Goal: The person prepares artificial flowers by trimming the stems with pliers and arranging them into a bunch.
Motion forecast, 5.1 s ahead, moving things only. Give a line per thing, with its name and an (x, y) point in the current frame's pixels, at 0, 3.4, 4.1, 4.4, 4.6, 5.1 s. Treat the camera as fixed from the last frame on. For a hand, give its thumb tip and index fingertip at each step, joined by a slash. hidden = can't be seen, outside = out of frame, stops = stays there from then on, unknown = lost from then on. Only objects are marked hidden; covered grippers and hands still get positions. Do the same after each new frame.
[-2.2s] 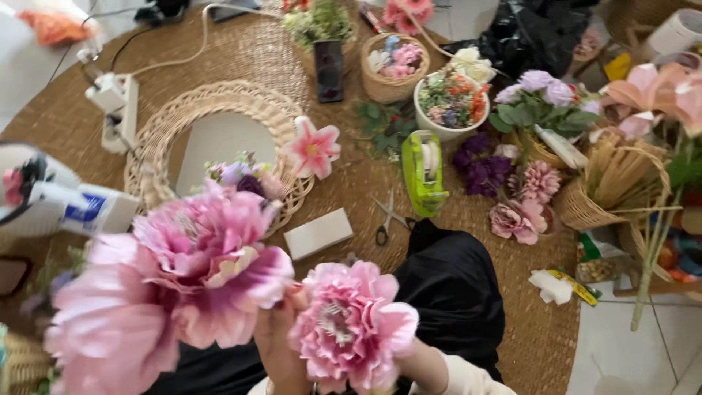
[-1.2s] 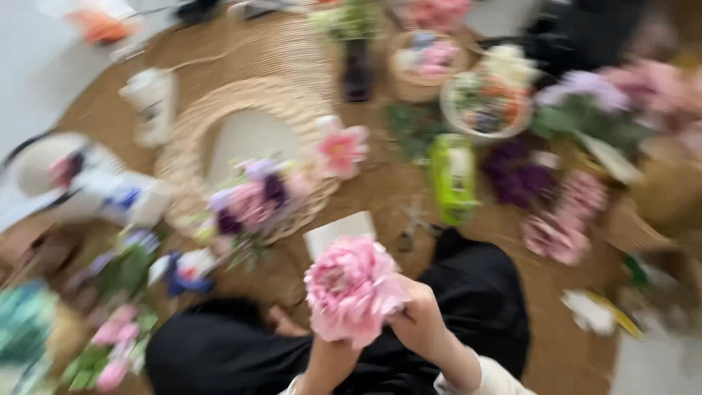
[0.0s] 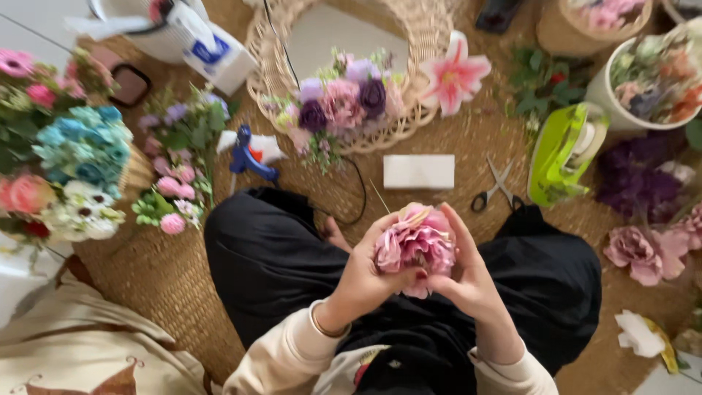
single pink peony with stem: (416, 246) (424, 324) (399, 259) (412, 255) (401, 261) (400, 275)
left hand: (425, 281)/(404, 221) (412, 363)/(423, 318) (371, 223)/(383, 229) (399, 245)/(407, 245) (398, 245)/(403, 252) (401, 249)/(404, 257)

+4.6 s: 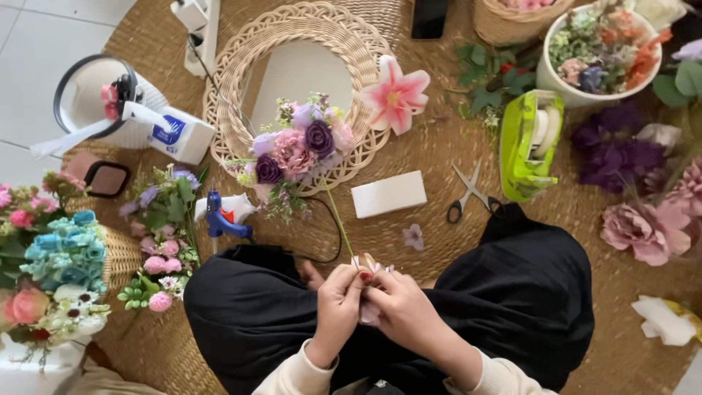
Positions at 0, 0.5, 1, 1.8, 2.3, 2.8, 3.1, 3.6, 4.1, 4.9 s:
single pink peony with stem: (370, 294) (381, 304) (387, 291) (385, 294) (387, 289) (382, 302) (383, 303) (386, 298) (386, 301) (389, 306)
red and black pliers: (510, 70) (510, 70) (501, 68) (484, 65) (479, 76) (468, 124) (441, 195) stops
small green sprig: hidden hidden (432, 116) (432, 116) (432, 116) (432, 116) (432, 116) (467, 121) (440, 114) (564, 181)
left hand: (363, 279)/(370, 284) (377, 276)/(382, 284) (379, 273)/(384, 282) (378, 273)/(383, 281) (379, 272)/(385, 281) (375, 273)/(382, 280) (377, 273)/(384, 282) (378, 274)/(385, 281) (379, 274)/(386, 282) (382, 277)/(389, 285)
right hand: (368, 313)/(363, 298) (487, 93)/(484, 95) (508, 68)/(505, 67) (483, 81)/(488, 57) (497, 80)/(485, 71) (490, 137)/(479, 144) (454, 189)/(462, 194) (490, 141)/(488, 126) (433, 127)/(434, 132) (567, 198)/(580, 188)

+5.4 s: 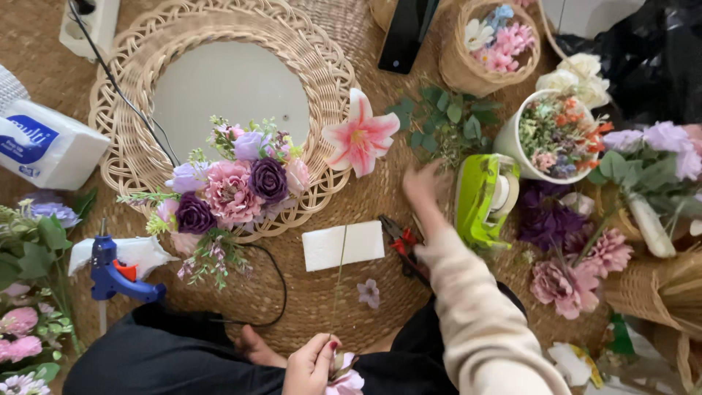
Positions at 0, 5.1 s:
single pink peony with stem: (344, 377) (346, 360)
left hand: (333, 350)/(340, 356) (343, 325)/(350, 322)

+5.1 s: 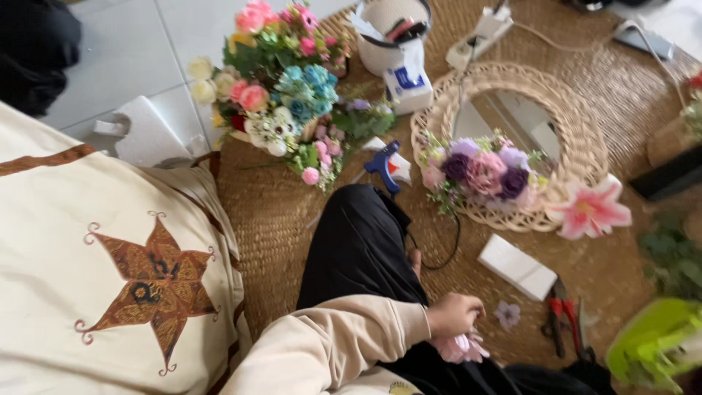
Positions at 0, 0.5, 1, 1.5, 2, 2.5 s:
single pink peony with stem: (461, 346) (464, 344) (464, 342) (503, 273) (478, 271) (487, 314)
red and black pliers: (560, 309) (560, 309) (560, 309) (560, 309) (570, 310) (572, 298)
left hand: (481, 319)/(485, 323) (480, 317)/(486, 321) (481, 315)/(486, 319) (511, 244)/(533, 244) (501, 254)/(513, 252) (527, 312)/(531, 300)

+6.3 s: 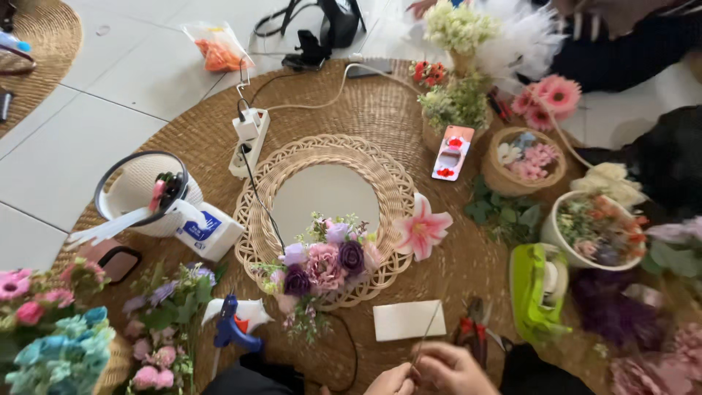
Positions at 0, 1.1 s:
left hand: (413, 384)/(420, 388) outside
right hand: (422, 367)/(414, 358) (455, 346)/(452, 344)

